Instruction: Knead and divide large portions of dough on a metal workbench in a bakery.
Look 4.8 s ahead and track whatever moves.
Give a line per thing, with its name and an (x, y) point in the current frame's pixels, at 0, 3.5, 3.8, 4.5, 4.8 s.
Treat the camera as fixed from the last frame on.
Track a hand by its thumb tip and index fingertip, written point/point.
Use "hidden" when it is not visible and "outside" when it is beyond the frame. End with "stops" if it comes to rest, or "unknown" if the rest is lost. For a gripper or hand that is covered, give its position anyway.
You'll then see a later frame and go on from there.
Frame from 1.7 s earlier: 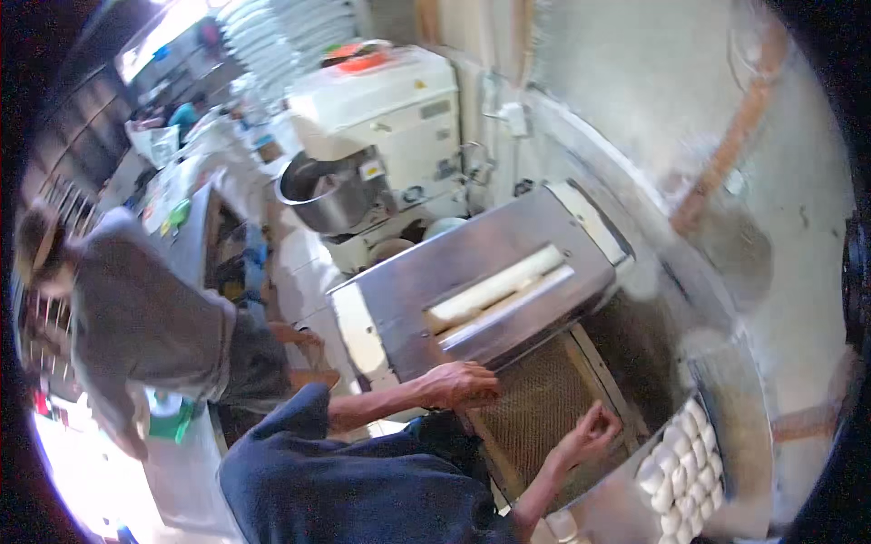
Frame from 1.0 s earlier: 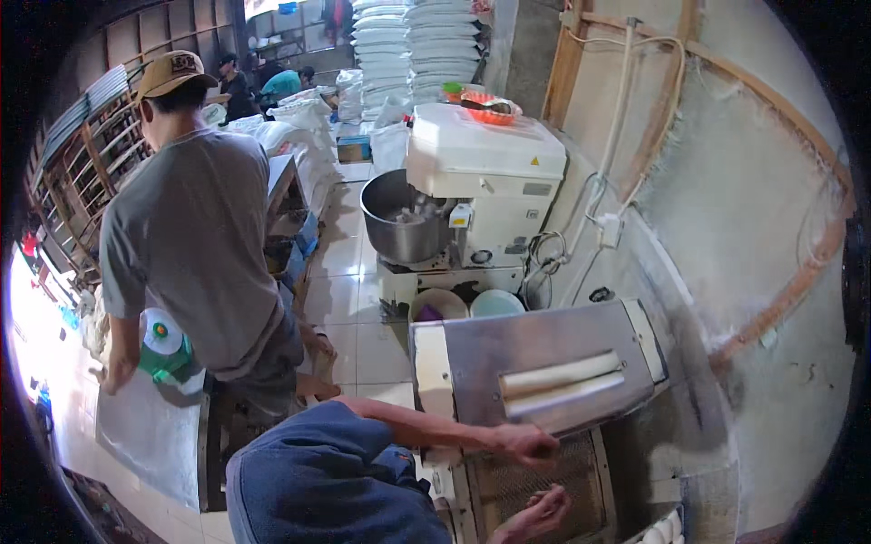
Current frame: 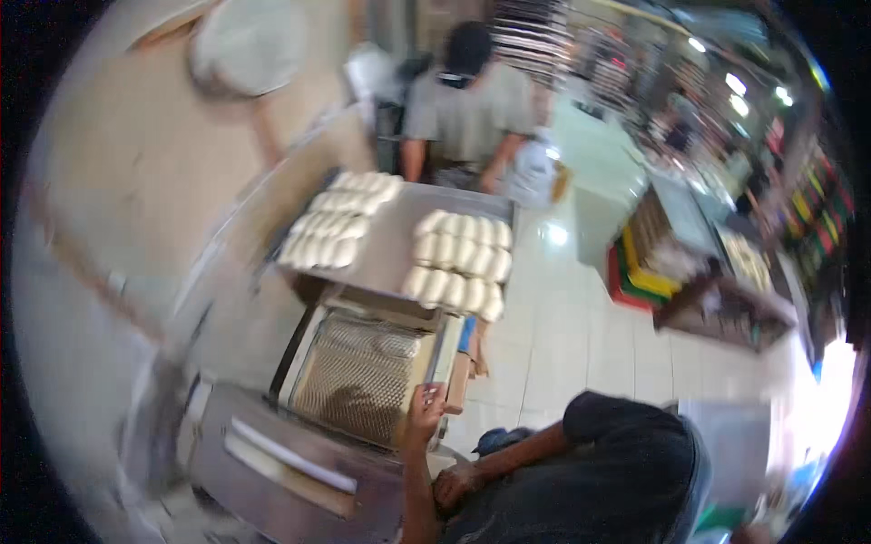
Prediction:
left hand: (450, 391)/(446, 385) (308, 426)/(312, 426) (268, 492)/(269, 498) (200, 509)/(189, 504) (198, 430)/(188, 424)

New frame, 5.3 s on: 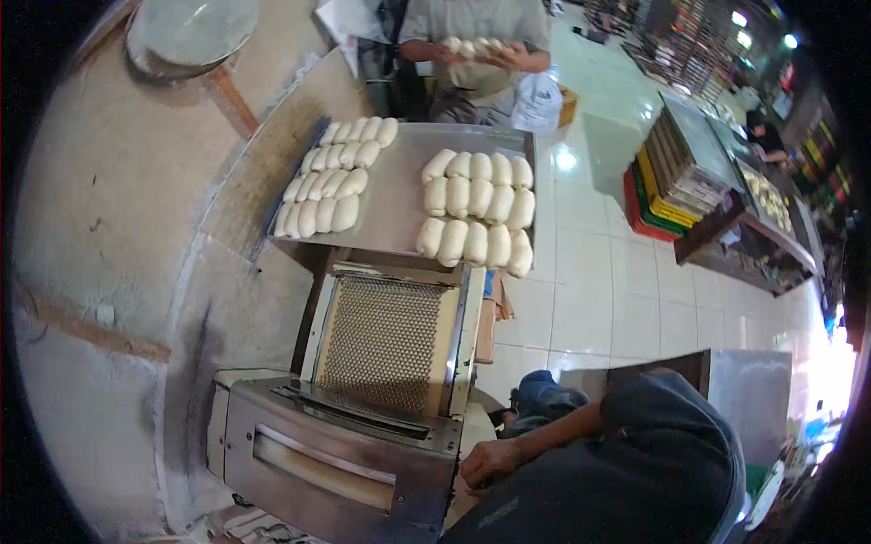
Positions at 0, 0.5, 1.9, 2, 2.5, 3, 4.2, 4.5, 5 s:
left hand: (220, 468)/(213, 468) (226, 522)/(225, 523) (728, 473)/(732, 472) (747, 503)/(751, 504) unknown
right hand: (474, 493)/(482, 486) (465, 494)/(474, 490) (602, 409)/(609, 394) (619, 417)/(627, 406) (558, 509)/(558, 514) (765, 466)/(764, 470) (699, 500)/(696, 520) (709, 493)/(728, 505) (699, 499)/(720, 510)

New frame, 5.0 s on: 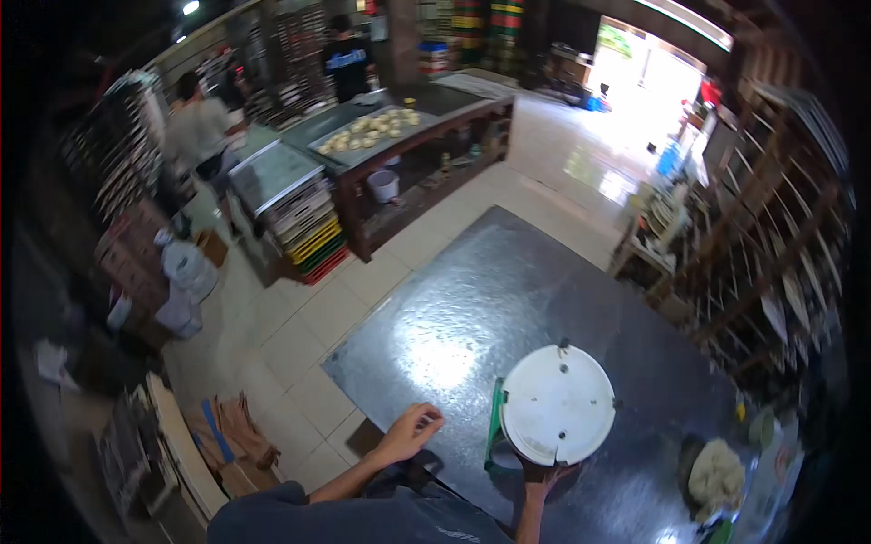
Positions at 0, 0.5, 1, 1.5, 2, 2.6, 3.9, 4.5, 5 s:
green dial scale with white pan: (550, 412) (556, 384) (554, 350) (553, 345) (553, 345) (553, 345) (547, 347) (536, 343) (538, 352)
left hand: (441, 421)/(439, 420) (427, 420)/(419, 392) (433, 435)/(424, 392) unknown
right hand: (524, 451)/(565, 439) (526, 427)/(560, 411) (543, 386)/(578, 376) (521, 457)/(540, 453) (520, 455)/(540, 455) (511, 443)/(528, 446) (515, 436)/(535, 441) (577, 458)/(584, 459) (696, 478)/(703, 478)

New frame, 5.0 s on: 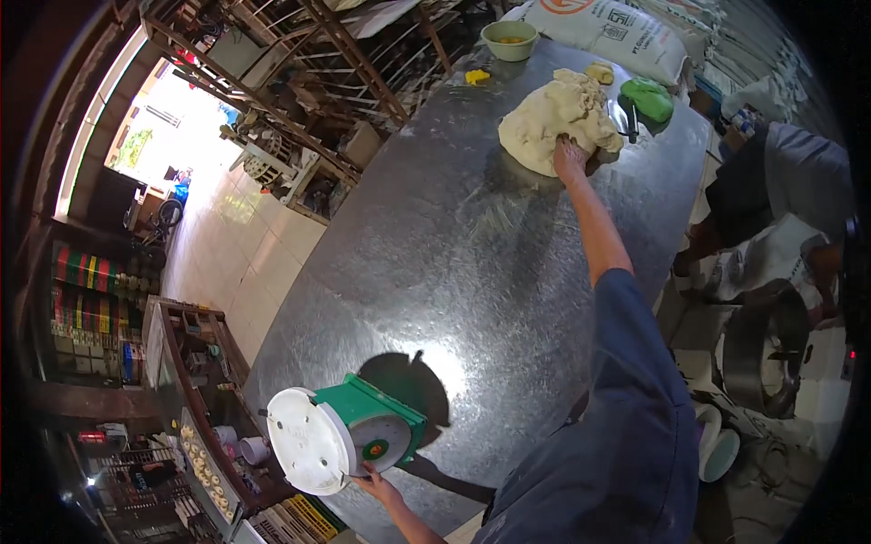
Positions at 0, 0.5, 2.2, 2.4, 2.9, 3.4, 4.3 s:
green dial scale with white pan: (344, 435) (333, 438) (344, 415) stops
left hand: (364, 462)/(347, 458) (375, 455)/(360, 456) (375, 506)/(359, 511) (377, 503)/(361, 507) (378, 507)/(361, 511) stops
right hand: (558, 150)/(560, 138) (518, 285)/(523, 265) (473, 406)/(473, 394) (464, 415)/(463, 402) (463, 418)/(466, 407) (467, 410)/(478, 400) (456, 436)/(462, 419)

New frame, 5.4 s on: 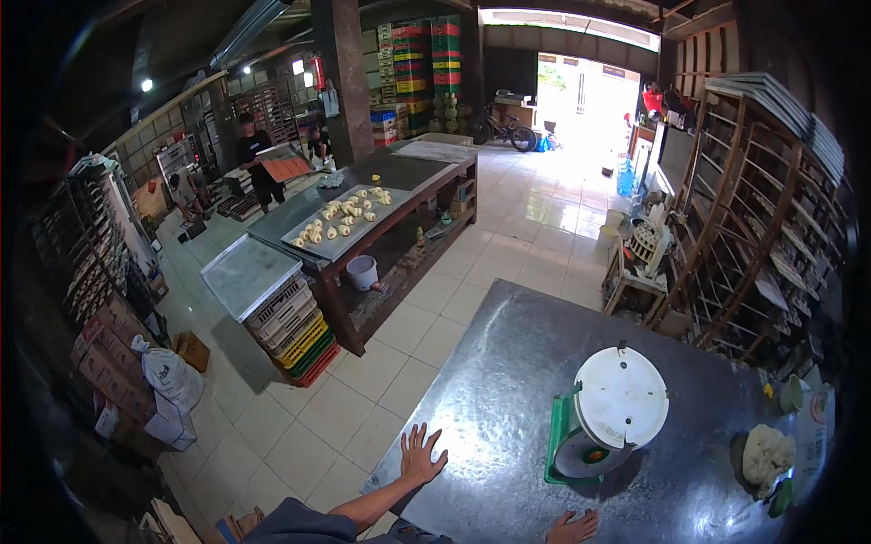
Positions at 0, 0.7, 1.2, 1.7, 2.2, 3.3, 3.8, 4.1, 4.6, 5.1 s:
green dial scale with white pan: (607, 415) (607, 415) (607, 415) (607, 415) (594, 410) (547, 409) (617, 412) stops
metal dough scraper: hidden hidden hidden (774, 493) (774, 493) (765, 493) (752, 523) (741, 509) (728, 461) (706, 437)
large pale dough mass: hidden (707, 487) (707, 487) (707, 487) (707, 487) (707, 487) (707, 487) (677, 494) stops
left hand: (447, 453)/(440, 431) (445, 454)/(437, 433) (438, 448)/(432, 428) (430, 440)/(422, 421) (550, 416)/(553, 401) (526, 433)/(512, 416) (691, 439)/(681, 427) (695, 435)/(680, 436) (662, 451)/(648, 454) (639, 506)/(619, 508)
right hand: (572, 511)/(592, 511) (575, 514)/(594, 511) (564, 508)/(582, 507) (565, 511)/(581, 510) (622, 508)/(632, 508) (757, 500)/(760, 509) (745, 525)/(739, 531) (728, 514)/(735, 514) (701, 486)/(715, 477) (685, 461)/(688, 447)

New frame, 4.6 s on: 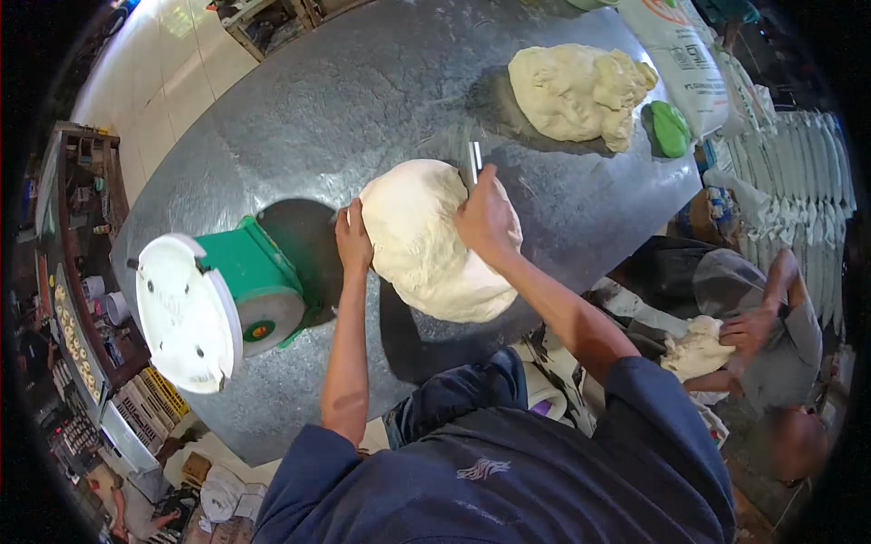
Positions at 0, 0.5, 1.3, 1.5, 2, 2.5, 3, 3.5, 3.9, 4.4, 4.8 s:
metal dough scraper: (474, 166) (373, 178) (380, 206) (410, 223) (408, 269) (425, 313) (400, 284) (154, 249) (403, 239) (527, 303) (429, 290)
large pale dough mass: (435, 241) (434, 244) (433, 262) (436, 288) (470, 239) stops
rounded pale dough portion: hidden hidden hidden hidden (392, 309) (388, 353) (376, 335) (154, 323) (170, 322) (181, 335) (181, 335)
left hand: (355, 206)/(355, 207) (371, 319)/(369, 312) (359, 275)/(335, 280) (357, 354)/(347, 354) (363, 284)/(348, 284) (357, 402)/(355, 391) (326, 356)/(343, 328) (99, 364)/(105, 313) (139, 337)/(127, 329) (366, 324)/(348, 313) (430, 299)/(418, 294)
right hand: (464, 206)/(483, 179) (404, 190)/(388, 173) (401, 223)/(406, 199) (416, 221)/(441, 201) (426, 283)/(429, 262) (442, 313)/(445, 287) (413, 284)/(413, 255) (212, 213)/(214, 168) (399, 219)/(413, 198) (519, 300)/(542, 274) (450, 285)/(452, 264)

